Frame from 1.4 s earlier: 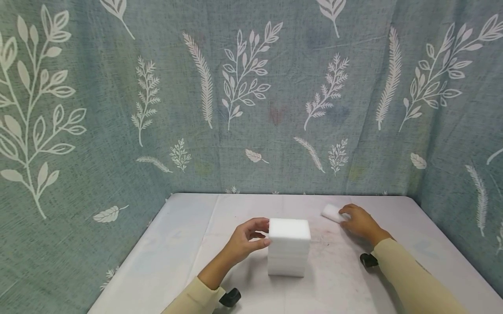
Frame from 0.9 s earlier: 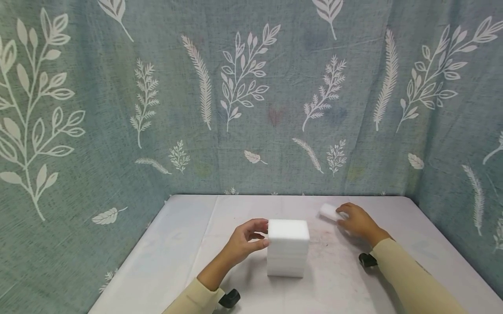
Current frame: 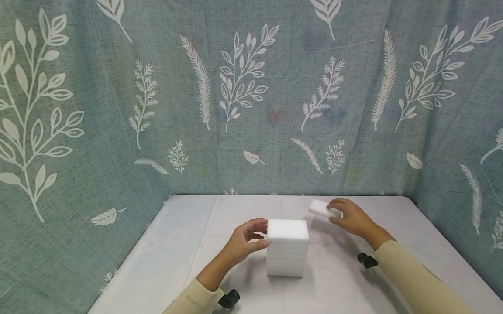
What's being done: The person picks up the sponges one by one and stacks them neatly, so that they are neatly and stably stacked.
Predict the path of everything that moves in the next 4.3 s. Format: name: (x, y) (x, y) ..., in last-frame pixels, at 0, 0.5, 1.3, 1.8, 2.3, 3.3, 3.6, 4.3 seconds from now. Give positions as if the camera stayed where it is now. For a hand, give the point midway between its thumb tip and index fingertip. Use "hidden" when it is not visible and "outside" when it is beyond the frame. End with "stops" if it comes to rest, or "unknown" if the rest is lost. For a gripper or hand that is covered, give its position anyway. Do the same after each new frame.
white rectangular sponge: (323, 210) (316, 207) (311, 205) (306, 205) (303, 208) (292, 220) (290, 223) (288, 226)
right hand: (318, 213) (311, 211) (306, 211) (302, 211) (298, 214) (289, 225) (286, 228) (285, 230)

